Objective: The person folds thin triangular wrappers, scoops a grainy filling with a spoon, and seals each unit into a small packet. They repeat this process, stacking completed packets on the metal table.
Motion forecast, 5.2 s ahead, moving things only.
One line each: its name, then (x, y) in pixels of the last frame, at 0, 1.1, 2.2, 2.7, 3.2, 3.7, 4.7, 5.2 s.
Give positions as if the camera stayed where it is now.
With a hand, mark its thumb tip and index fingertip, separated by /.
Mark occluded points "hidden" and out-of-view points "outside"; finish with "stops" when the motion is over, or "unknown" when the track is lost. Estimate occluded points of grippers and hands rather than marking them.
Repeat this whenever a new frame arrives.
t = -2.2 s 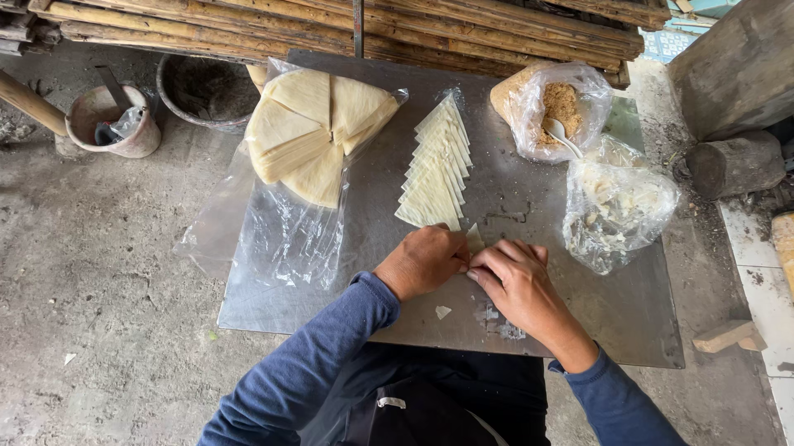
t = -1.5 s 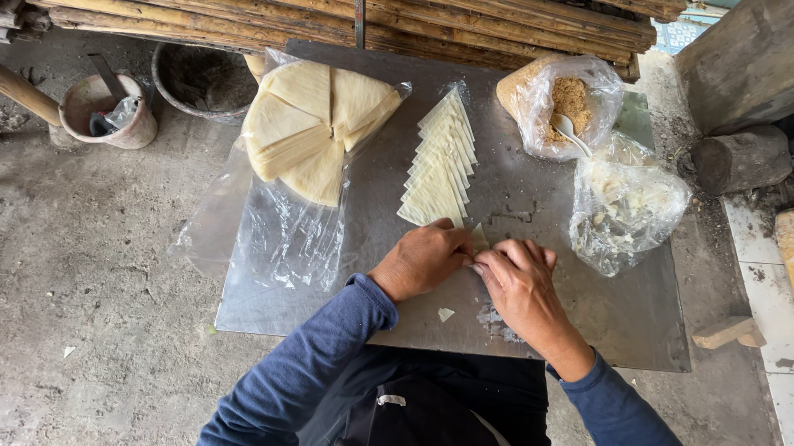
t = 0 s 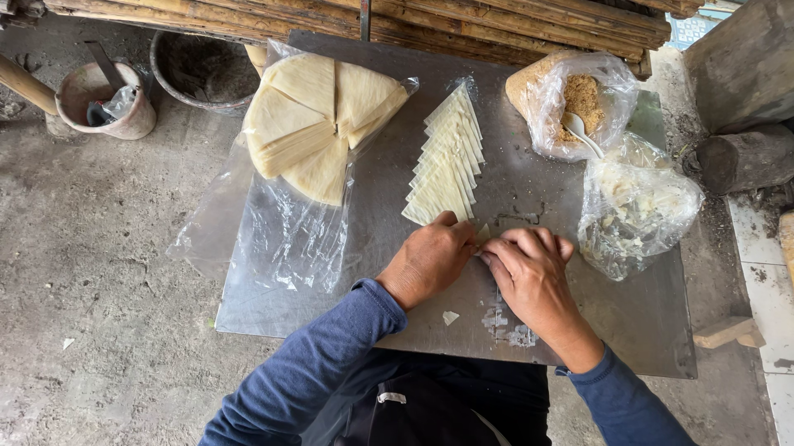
thin triangular pastry wrapper: (481, 240) (479, 237) (485, 221) hidden hidden hidden hidden hidden
thin triangular pastry wrapper: (437, 199) (437, 199) (437, 199) (437, 199) (448, 203) (453, 198) (472, 240) (454, 258)
left hand: (473, 249)/(470, 236) (478, 241)/(473, 226) (421, 179)/(404, 185) (417, 210)/(399, 201) (433, 195)/(422, 183) (440, 187)/(434, 181) (459, 229)/(451, 219) (435, 276)/(429, 255)
right hand: (486, 260)/(486, 251) (462, 275)/(491, 225) (498, 234)/(494, 215) (459, 344)/(463, 324) (439, 392)/(430, 378) (446, 219)/(460, 184) (474, 278)/(470, 259) (468, 261)/(461, 239)

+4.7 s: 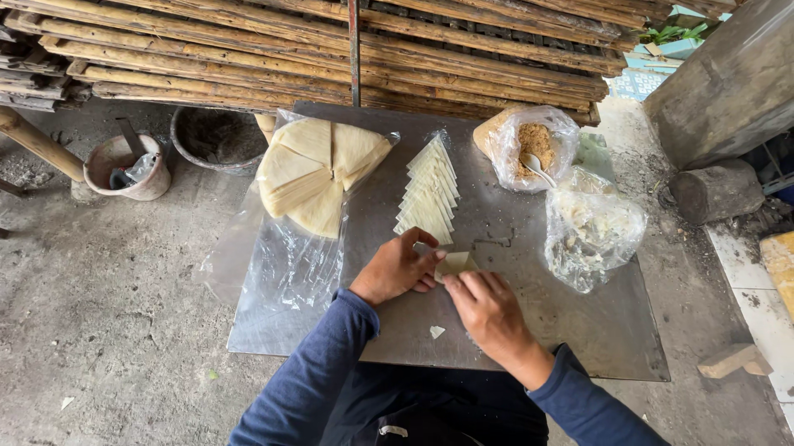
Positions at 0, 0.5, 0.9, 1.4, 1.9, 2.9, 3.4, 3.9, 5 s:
thin triangular pastry wrapper: (454, 264) (440, 281) (442, 282) (436, 285) stops
white plastic spoon: (537, 168) (537, 168) (537, 168) (536, 166) (538, 171) (452, 285) (438, 293) (433, 297) (525, 169)
left hand: (441, 254)/(435, 247) (423, 296)/(416, 277) (421, 297)/(416, 288) (411, 291)/(409, 279) (412, 298)/(409, 290) (407, 292)/(400, 286) (406, 292)/(401, 286) (405, 292)/(401, 284) (411, 298)/(412, 286)
right hand: (457, 297)/(452, 280) (452, 283)/(444, 264) (497, 237)/(498, 211) (544, 183)/(552, 171) (559, 178)/(557, 178) (489, 292)/(486, 285) (479, 319)/(470, 302) (472, 319)/(463, 305) (470, 306)/(464, 285)

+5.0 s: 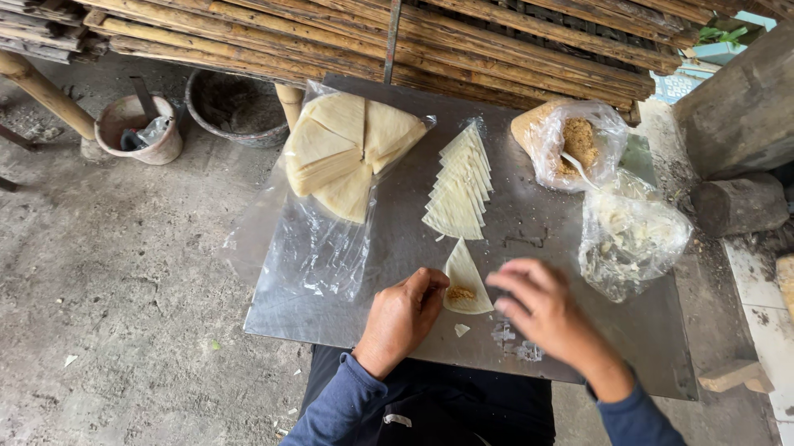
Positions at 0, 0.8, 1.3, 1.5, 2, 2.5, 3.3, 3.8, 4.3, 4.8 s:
thin triangular pastry wrapper: (464, 284) (460, 276) (458, 271) (457, 271) (460, 272) (460, 266) stops
left hand: (439, 292)/(441, 279) (449, 300)/(450, 290) (450, 299)/(451, 287) (453, 310)/(451, 292) (453, 317)/(454, 289) (452, 277)/(454, 272) (451, 285)/(452, 272) (452, 276)/(448, 268) (455, 280)/(449, 265) (451, 268)/(448, 260)
right hand: (497, 303)/(493, 281) (477, 303)/(469, 287) (465, 308)/(462, 292) (469, 316)/(464, 297) (471, 301)/(468, 291) (471, 280)/(469, 273) (465, 288)/(463, 282) (462, 284)/(462, 275) (465, 280)/(466, 270) (463, 277)/(466, 268)

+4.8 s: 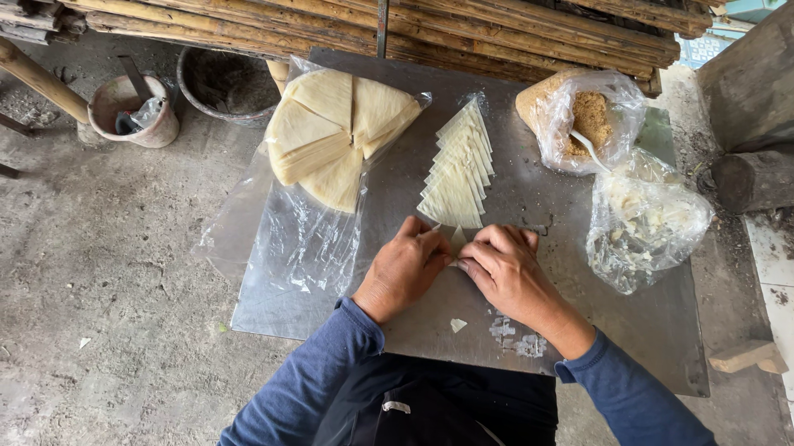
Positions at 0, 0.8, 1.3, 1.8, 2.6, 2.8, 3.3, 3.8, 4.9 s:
thin triangular pastry wrapper: (458, 249) (457, 244) (462, 259) (466, 270) (465, 273) (466, 270) (467, 271) (467, 271) (465, 258)
left hand: (448, 258)/(446, 249) (447, 253)/(446, 241) (450, 268)/(461, 252) (451, 276)/(456, 265) (451, 278)/(453, 267) (451, 277)/(455, 267) (449, 278)/(458, 267) (447, 277)/(457, 265) (450, 260)/(453, 248)
right hand: (462, 267)/(464, 258) (465, 260)/(464, 246) (467, 272)/(469, 262) (657, 288)/(643, 264) (640, 288)/(625, 256) (636, 297)/(616, 265) (524, 281)/(493, 258) (515, 278)/(480, 259) (466, 282)/(466, 260)

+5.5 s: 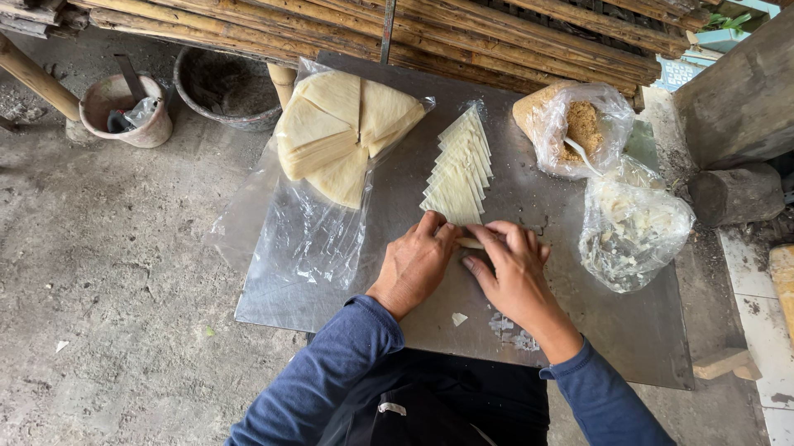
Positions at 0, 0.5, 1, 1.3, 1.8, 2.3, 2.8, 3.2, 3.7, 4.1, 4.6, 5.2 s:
thin triangular pastry wrapper: (468, 243) (478, 264) hidden hidden hidden hidden hidden hidden hidden hidden hidden hidden
thin triangular pastry wrapper: (453, 201) (453, 201) (453, 201) (460, 202) (464, 201) (515, 164) (509, 159) (539, 143) (488, 240) (489, 255) stops
white plastic spoon: (579, 151) (579, 151) (579, 151) (579, 151) (579, 151) (579, 151) (579, 151) (579, 151) (579, 151) (579, 146) (588, 131) (594, 138)
left hand: (451, 245)/(455, 228) (466, 259)/(465, 239) (425, 201)/(411, 188) (436, 203)/(427, 196) (446, 186)/(436, 182) (440, 183)/(434, 183) (443, 193)/(439, 176) (443, 190)/(444, 180) (467, 245)/(455, 225) (454, 255)/(448, 241) stops
right hand: (466, 262)/(471, 228) (489, 276)/(490, 263) (448, 340)/(449, 337) (438, 400)/(429, 385) (445, 225)/(459, 193) (528, 164)/(528, 157) (522, 156)/(521, 155) (548, 142)/(550, 138) (478, 281)/(475, 261) (580, 179)/(591, 158) (597, 148)/(598, 139) (620, 149)/(613, 148)

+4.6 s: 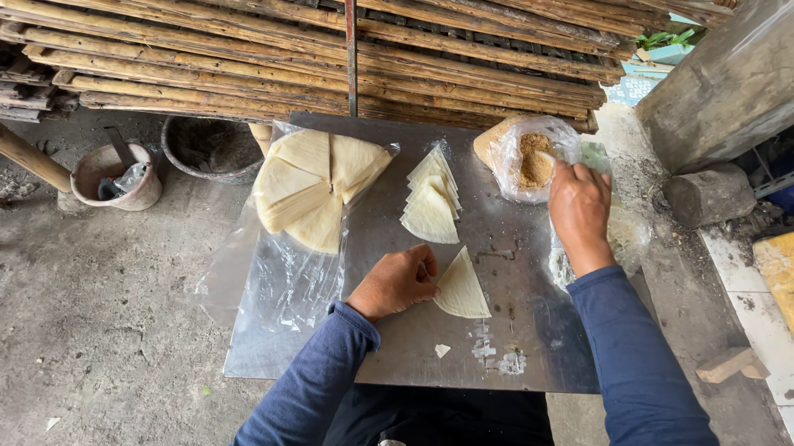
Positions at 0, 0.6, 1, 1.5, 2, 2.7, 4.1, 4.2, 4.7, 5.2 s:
white plastic spoon: (548, 160) (556, 165) (548, 169) (548, 171) (525, 234) (472, 297) (543, 177) stops
left hand: (434, 293)/(429, 275) (433, 293)/(427, 277) (431, 292)/(426, 279) (431, 292)/(426, 278) (432, 294)/(427, 280) (432, 295)/(427, 282) (439, 299)/(441, 290) (441, 299)/(442, 287) (451, 300)/(449, 287) (450, 302)/(453, 293)
right hand: (561, 173)/(561, 166) (582, 173)/(576, 172) (571, 173)/(568, 173) (573, 172)/(568, 169) (559, 246)/(553, 237) (503, 321)/(499, 307) (491, 325)/(487, 313) (488, 321)/(483, 310) (480, 309)/(472, 293) (471, 308)/(472, 295)

